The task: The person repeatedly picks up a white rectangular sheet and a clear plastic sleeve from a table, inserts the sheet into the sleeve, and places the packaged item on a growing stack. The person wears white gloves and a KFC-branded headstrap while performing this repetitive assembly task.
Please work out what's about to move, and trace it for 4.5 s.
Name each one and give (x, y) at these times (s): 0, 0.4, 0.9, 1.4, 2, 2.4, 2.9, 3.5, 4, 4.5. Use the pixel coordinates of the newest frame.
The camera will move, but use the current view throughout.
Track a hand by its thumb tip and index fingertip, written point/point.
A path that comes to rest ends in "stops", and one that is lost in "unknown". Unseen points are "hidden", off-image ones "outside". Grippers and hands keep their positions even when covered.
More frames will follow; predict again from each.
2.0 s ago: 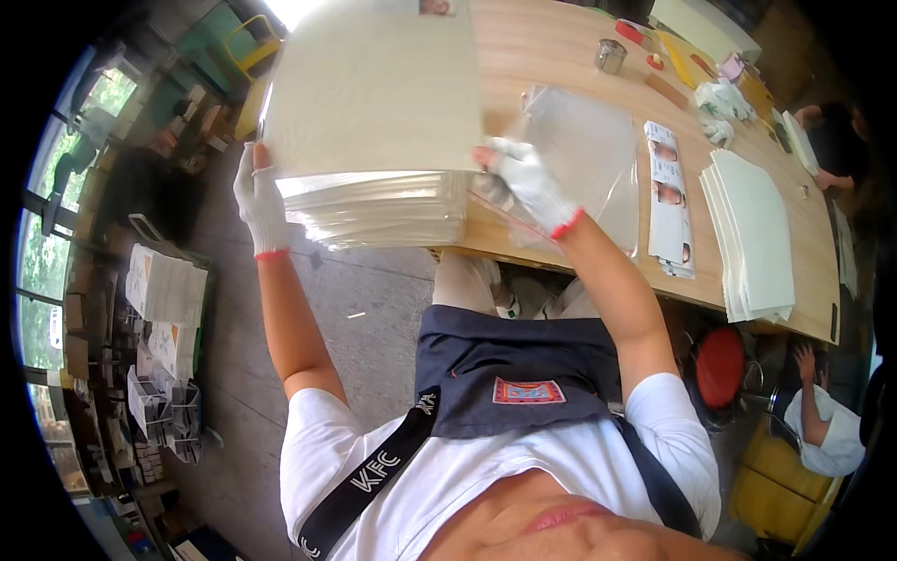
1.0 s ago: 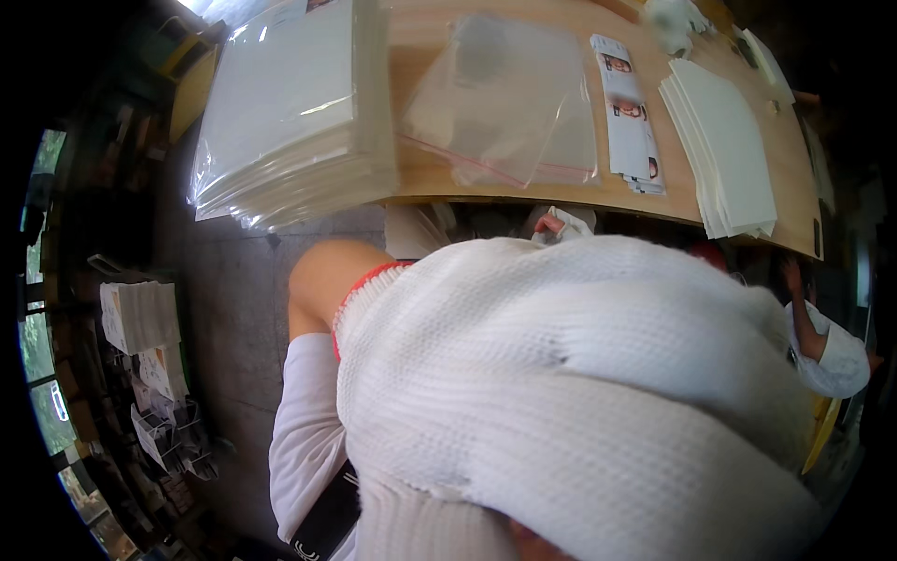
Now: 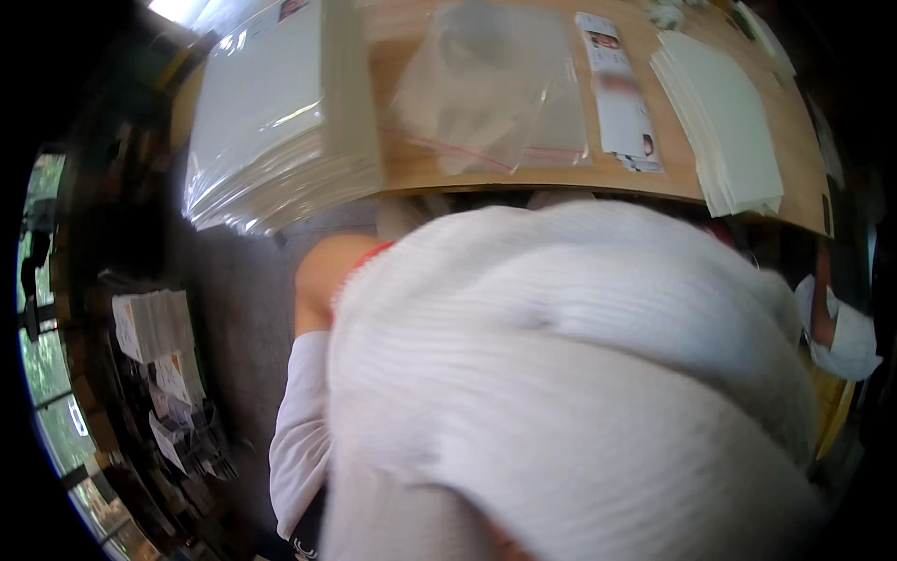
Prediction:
white rectangular sheet: (729, 119) (729, 119) (729, 119) (718, 103) (578, 218) (573, 187) (564, 178) (522, 165) (500, 102) (500, 102)
clear plastic sleeve: (488, 91) (488, 91) (488, 91) (487, 70) (480, 65) (479, 64) (481, 71) (491, 85) (500, 87) (500, 87)
left hand: (612, 546)/(666, 519) (472, 507)/(522, 474) (451, 158)/(465, 133) (511, 126)/(510, 110) (445, 124)/(454, 116) (438, 127)/(452, 111) (458, 141)/(442, 110) (506, 211)/(502, 200) (504, 235)/(510, 197) unknown
right hand: (525, 224)/(517, 237) (729, 191)/(720, 189) (736, 177)/(728, 177) (743, 167)/(735, 161) (684, 251)/(661, 232) (648, 260)/(635, 246) (626, 255)/(609, 238) (554, 242)/(542, 238) (595, 202)/(540, 172) unknown

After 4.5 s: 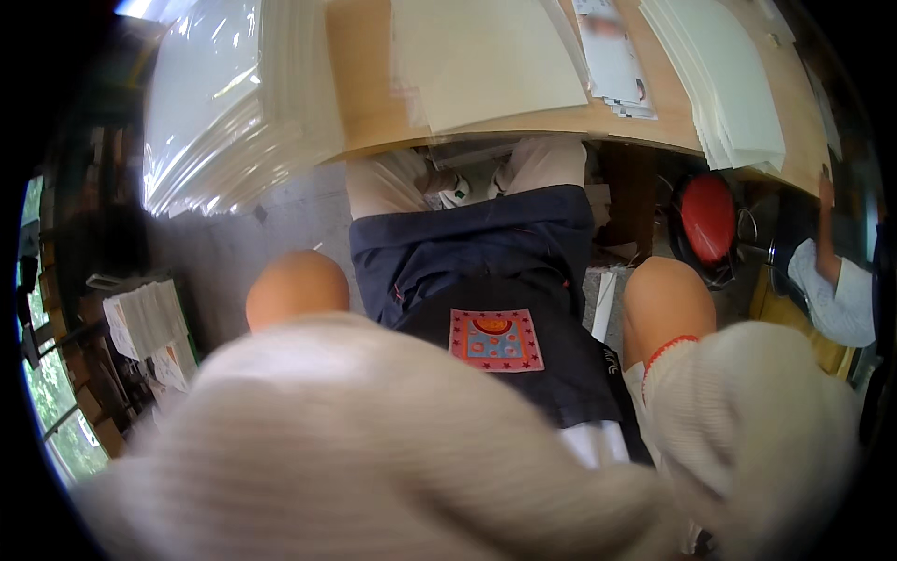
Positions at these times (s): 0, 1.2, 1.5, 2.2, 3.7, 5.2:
white rectangular sheet: (493, 53) (493, 53) (493, 53) (493, 53) (459, 73) (461, 64)
clear plastic sleeve: (493, 53) (478, 37) (478, 40) (481, 46) (457, 75) (461, 64)
white label backing strip: (608, 38) (608, 38) (608, 38) (608, 38) (608, 38) (590, 108)
portrait label sticker: (600, 20) (600, 20) (600, 20) (600, 20) (600, 20) (587, 87)
portrait label sticker: outside outside outside outside outside (599, 35)

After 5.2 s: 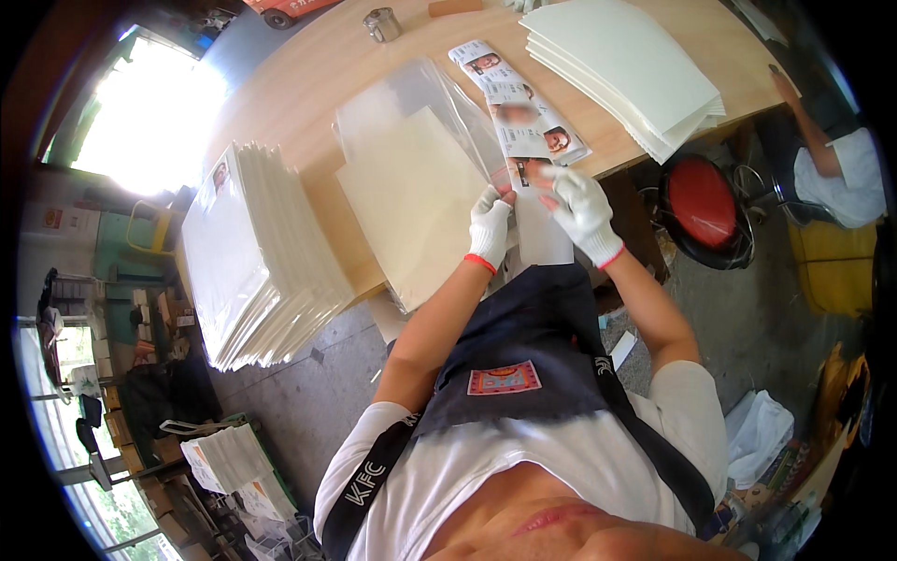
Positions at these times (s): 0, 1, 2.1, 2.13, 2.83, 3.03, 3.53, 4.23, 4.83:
white label backing strip: (530, 180) (513, 175) (518, 187) (517, 188) (516, 179) (532, 137) (519, 103) stops
portrait label sticker: (527, 158) (500, 145) (500, 145) (499, 146) (504, 132) (537, 73) (442, 64) (412, 143) (406, 144)
portrait label sticker: (512, 107) (468, 108) (500, 88) (501, 89) (489, 78) (485, 75) (476, 67) stops
left hand: (511, 196)/(512, 191) (516, 175)/(510, 168) (500, 176)/(496, 161) (500, 177)/(498, 164) (495, 169)/(491, 152) (505, 143)/(502, 115) (481, 152)/(476, 138) (410, 160)/(400, 148) (409, 217)/(391, 199)
right hand: (544, 204)/(542, 189) (520, 164)/(524, 164) (511, 169)/(511, 158) (511, 170)/(511, 160) (518, 118)/(518, 121) (541, 43)/(540, 43) (473, 66)/(469, 56) (453, 139)/(446, 134) (498, 164)/(504, 156)

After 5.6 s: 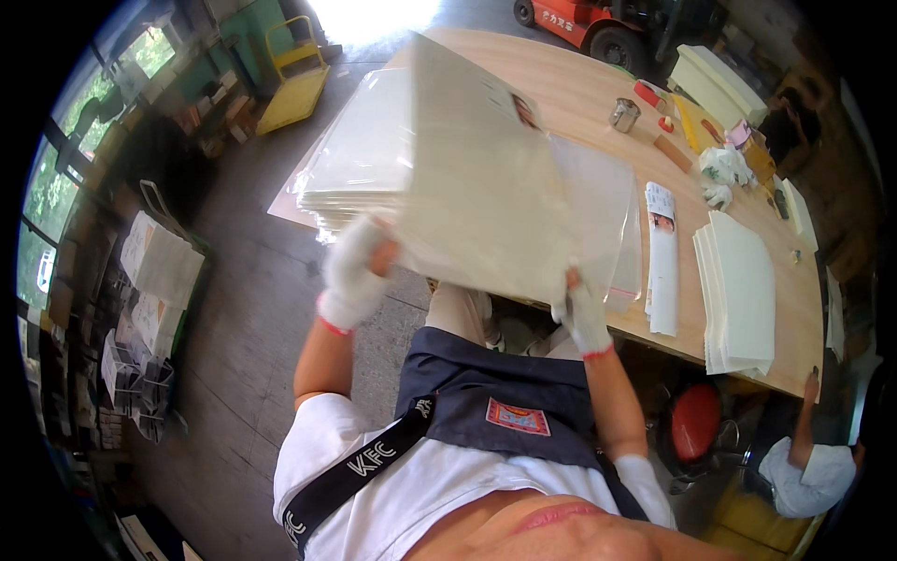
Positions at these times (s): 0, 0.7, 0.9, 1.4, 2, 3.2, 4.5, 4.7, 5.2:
white rectangular sheet: (484, 182) (402, 133) stops
clear plastic sleeve: (484, 182) (402, 133) stops
portrait label sticker: (516, 108) (442, 83) stops
white rectangular sheet: (744, 289) (744, 289) (744, 289) (745, 288) (649, 325) (610, 365) (612, 326) (583, 295) (580, 257)
clear plastic sleeve: (591, 217) (591, 217) (591, 217) (591, 217) (588, 202) (584, 221) (582, 218) (575, 226) (574, 238)
left hand: (393, 238)/(388, 218) (297, 265)/(293, 256) (357, 312)/(358, 298) (514, 271)/(524, 255) (537, 246)/(542, 241) (530, 244)/(537, 239) (575, 306)/(578, 298) (545, 333)/(548, 327) (513, 320)/(515, 322)
right hand: (570, 267)/(561, 273) (616, 284)/(609, 283) (714, 353)/(711, 354) (763, 342)/(757, 342) (703, 396)/(694, 373) (657, 431)/(652, 410) (600, 403)/(595, 394) (572, 366)/(569, 360) (553, 326)/(546, 320)

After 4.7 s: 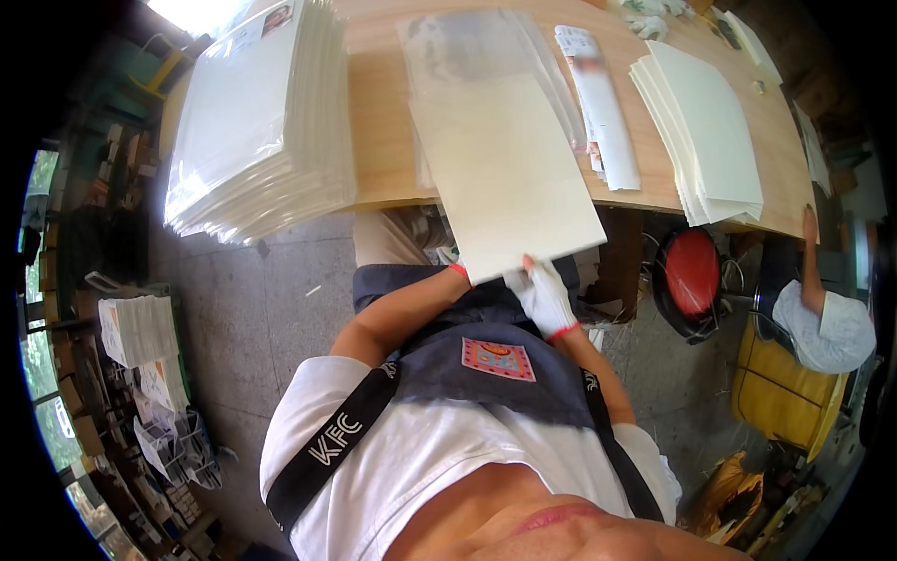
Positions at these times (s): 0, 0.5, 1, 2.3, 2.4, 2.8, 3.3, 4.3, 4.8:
white label backing strip: (601, 107) (601, 107) (601, 107) (601, 107) (601, 107) (601, 106) (563, 198) (585, 234) (609, 259)
white rectangular sheet: (505, 175) (469, 136) stops
clear plastic sleeve: (484, 98) (480, 112) (475, 116) (464, 143) stops
portrait label sticker: (583, 58) (583, 58) (583, 58) (583, 58) (583, 58) (589, 55) (564, 125) (636, 158) (643, 213)
left hand: (494, 221)/(496, 213) (447, 223)/(452, 223) (428, 220)/(436, 224) (393, 215)/(385, 209) (426, 219)/(424, 207) (520, 204)/(523, 174) (559, 163)/(562, 165) (608, 206)/(604, 202) (614, 244)/(619, 234)
right hand: (529, 254)/(524, 247) (489, 218)/(481, 213) (465, 225)/(464, 219) (585, 235)/(587, 239) (609, 252)/(613, 249) (623, 193)/(622, 177) (587, 294)/(587, 281) (636, 221)/(654, 200) (671, 238)/(664, 237)

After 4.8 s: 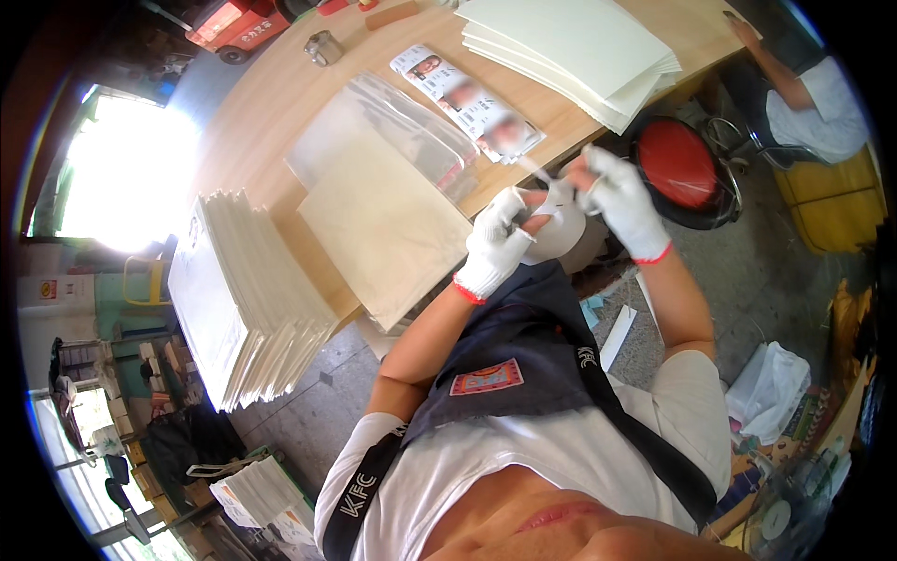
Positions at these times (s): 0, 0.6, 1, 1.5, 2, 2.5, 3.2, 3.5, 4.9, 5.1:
white label backing strip: (554, 231) (579, 244) hidden hidden hidden hidden hidden hidden hidden hidden
white rectangular sheet: (381, 224) (381, 224) (381, 224) (381, 224) (381, 224) (381, 224) (385, 222) (371, 218) (212, 300) (212, 300)
clear plastic sleeve: (381, 224) (381, 224) (381, 224) (381, 224) (381, 224) (381, 224) (388, 221) (374, 216) (212, 300) (212, 300)
portrait label sticker: (540, 173) (586, 100) (405, 190) (373, 167) (369, 163) (370, 155) (356, 167) (340, 171) (185, 241) (185, 241)
left hand: (540, 219)/(538, 207) (535, 207)/(532, 185) (371, 206)/(382, 209) (345, 206)/(326, 202) (359, 182)/(353, 174) (368, 187)/(354, 173) (378, 307)/(359, 306) (357, 297)/(338, 288) (365, 339)/(361, 327) (374, 322)/(373, 310)
right hand: (583, 172)/(578, 176) (615, 117)/(613, 117) (446, 181)/(442, 173) (406, 151)/(403, 151) (396, 144)/(394, 145) (352, 181)/(344, 160) (492, 206)/(510, 210) (479, 214)/(477, 219) (634, 86)/(625, 91) (634, 61)/(624, 69)

